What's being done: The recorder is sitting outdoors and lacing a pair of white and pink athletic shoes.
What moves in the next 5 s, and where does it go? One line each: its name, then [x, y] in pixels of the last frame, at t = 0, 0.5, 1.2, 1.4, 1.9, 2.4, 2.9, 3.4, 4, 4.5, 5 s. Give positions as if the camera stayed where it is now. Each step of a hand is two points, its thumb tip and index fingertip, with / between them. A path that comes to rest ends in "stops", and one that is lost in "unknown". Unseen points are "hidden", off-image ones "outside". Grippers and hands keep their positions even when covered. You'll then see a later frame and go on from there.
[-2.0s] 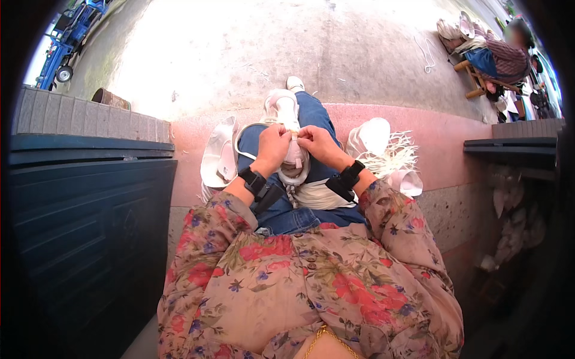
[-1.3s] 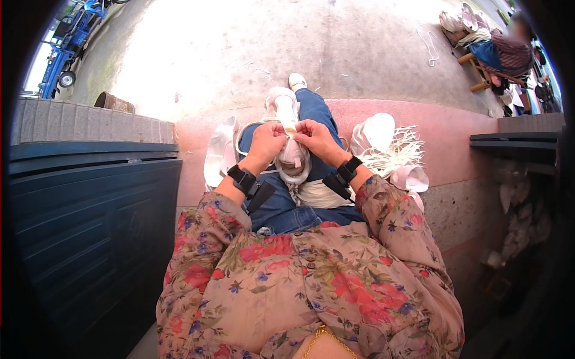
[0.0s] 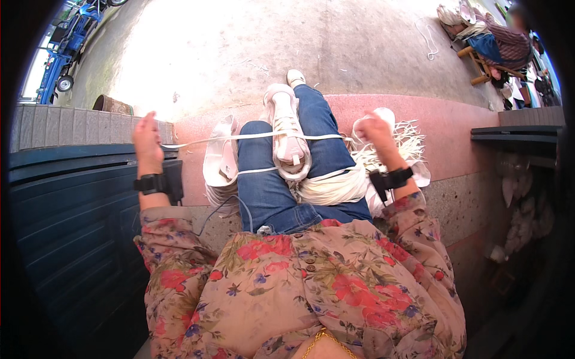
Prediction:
white shoelace: [287, 134] [285, 132] [302, 135] [303, 137] [297, 131] [285, 134] [286, 133] [295, 126] [285, 123] [282, 125] [282, 133]
left hand: [150, 114]/[152, 114] [88, 115]/[95, 108] [218, 126]/[220, 128] [237, 128]/[238, 130] [275, 136]/[274, 137] [280, 138]/[276, 138] [284, 136]/[281, 136] [296, 125]/[293, 120] [282, 130]/[286, 126] [290, 133]/[290, 128] [233, 110]/[237, 114]
right hand: [364, 123]/[362, 114] [304, 141]/[307, 129] [307, 147]/[308, 147] [318, 122]/[319, 123] [314, 135]/[318, 128] [304, 140]/[298, 133] [300, 130]/[300, 124] [303, 127]/[305, 119] [291, 121]/[288, 114] [287, 128]/[283, 127] [298, 127]/[293, 118]

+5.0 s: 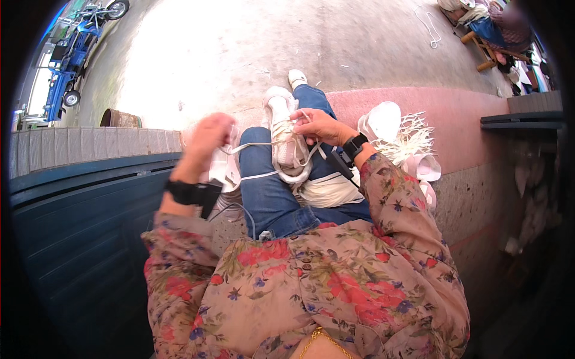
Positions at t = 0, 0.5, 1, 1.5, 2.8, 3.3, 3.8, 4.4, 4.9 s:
white shoelace: [284, 136] [280, 133] [292, 132] [295, 134] [295, 130] stops
left hand: [227, 120]/[232, 124] [72, 152]/[80, 138] [267, 142]/[264, 137] [280, 138]/[279, 134] [281, 141]/[277, 144] [264, 138]/[261, 140] [140, 155]/[140, 156] [282, 142]/[279, 138] [282, 138]/[272, 139]
right hand: [295, 130]/[290, 121] [298, 130]/[297, 120] [296, 157]/[307, 145] [312, 146]/[313, 139] [306, 129]/[317, 129] [346, 125]/[346, 127] [418, 109]/[417, 106] [301, 138]/[304, 133] [302, 132]/[303, 132]

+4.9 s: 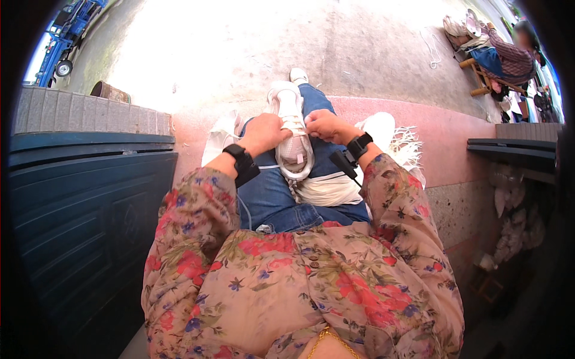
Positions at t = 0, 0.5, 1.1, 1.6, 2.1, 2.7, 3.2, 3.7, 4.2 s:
left hand: [287, 133]/[276, 132] [222, 139]/[220, 139] [117, 107]/[126, 79] [122, 136]/[128, 126] [102, 101]/[108, 96] [267, 141]/[267, 144] [274, 138]/[273, 138] [280, 145]/[275, 143] [279, 140]/[278, 134]
right hand: [307, 130]/[308, 129] [408, 112]/[404, 105] [443, 117]/[444, 106] [372, 120]/[366, 123] [315, 138]/[316, 142] [309, 139]/[309, 139] [309, 136]/[314, 136] [309, 143]/[317, 142] [315, 138]/[315, 134]

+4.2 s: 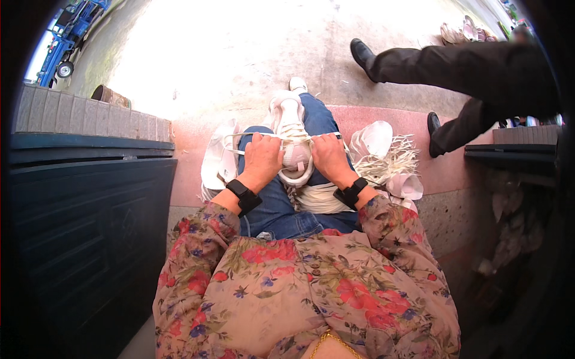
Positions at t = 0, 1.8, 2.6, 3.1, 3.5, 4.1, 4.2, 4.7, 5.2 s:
white shoelace: [294, 136] [293, 137] [295, 142] [290, 134] [289, 135] [301, 134] [324, 140] [295, 134] [291, 145]
left hand: [280, 148]/[278, 143] [280, 142]/[276, 141] [277, 144]/[274, 145] [274, 140]/[270, 140] [276, 145]/[271, 148] [280, 137]/[280, 134] [285, 134]/[285, 129] [255, 98]/[261, 101] [202, 116]/[208, 117]
right hand: [315, 147]/[315, 143] [309, 151]/[306, 147] [320, 141]/[319, 145] [285, 151]/[281, 151] [285, 155]/[286, 155] [436, 55]/[421, 59] [442, 55]/[426, 55] [420, 52]/[408, 45] [352, 128]/[359, 135]

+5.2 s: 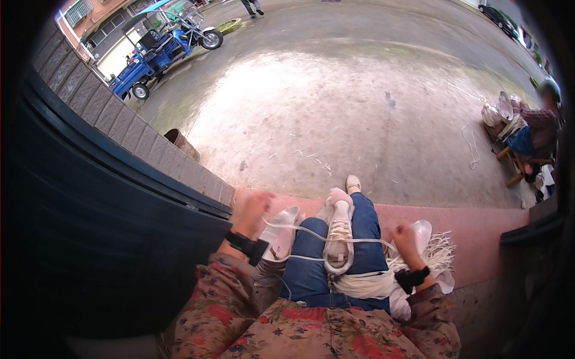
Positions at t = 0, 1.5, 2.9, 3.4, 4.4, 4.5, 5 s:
left hand: [271, 197]/[276, 198] [324, 242]/[324, 242] [330, 246]/[328, 244] [334, 249]/[335, 243] [345, 241]/[344, 238] [345, 238]/[345, 235] [346, 229]/[346, 226]
right hand: [392, 228]/[396, 234] [353, 247]/[355, 246] [349, 249]/[349, 246] [351, 251]/[347, 246] [349, 241]/[350, 239] [350, 237]/[350, 236] [352, 229]/[351, 226]

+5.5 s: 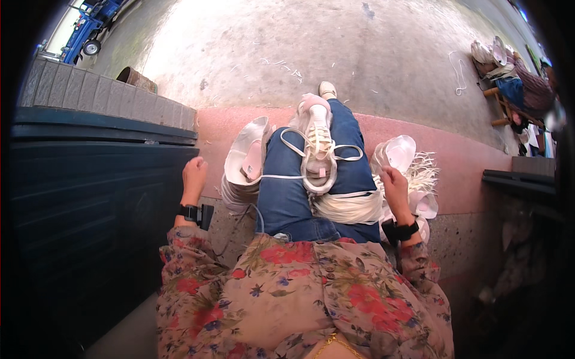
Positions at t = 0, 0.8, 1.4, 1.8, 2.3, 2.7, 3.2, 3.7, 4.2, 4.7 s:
white and pink shoe upper: [318, 147] [321, 144] [317, 135] hidden hidden hidden hidden hidden hidden hidden
white and pink shoe upper: [247, 153] [243, 155] [249, 154] [284, 167] [298, 180] [324, 162] [321, 150] [320, 149] [321, 143] [317, 140]
stack of shoe uppers: [239, 189] [239, 189] [232, 161] [249, 159] [236, 148] [244, 147] [241, 166] stops
left hand: [206, 162]/[203, 158] [239, 147]/[233, 145] [261, 171]/[257, 173] [266, 161]/[270, 161] [252, 165]/[241, 174] [291, 179]/[288, 161] [304, 189]/[307, 177] [297, 184]/[302, 178] [320, 183]/[322, 171] [320, 178]/[327, 167]
right hand: [383, 172]/[382, 166] [337, 188]/[336, 183] [270, 146]/[271, 132] [309, 160]/[304, 147] [326, 171]/[313, 157] [347, 135]/[336, 133] [351, 128]/[340, 130] [324, 163]/[315, 161] [339, 165]/[322, 162] [334, 159]/[344, 145]

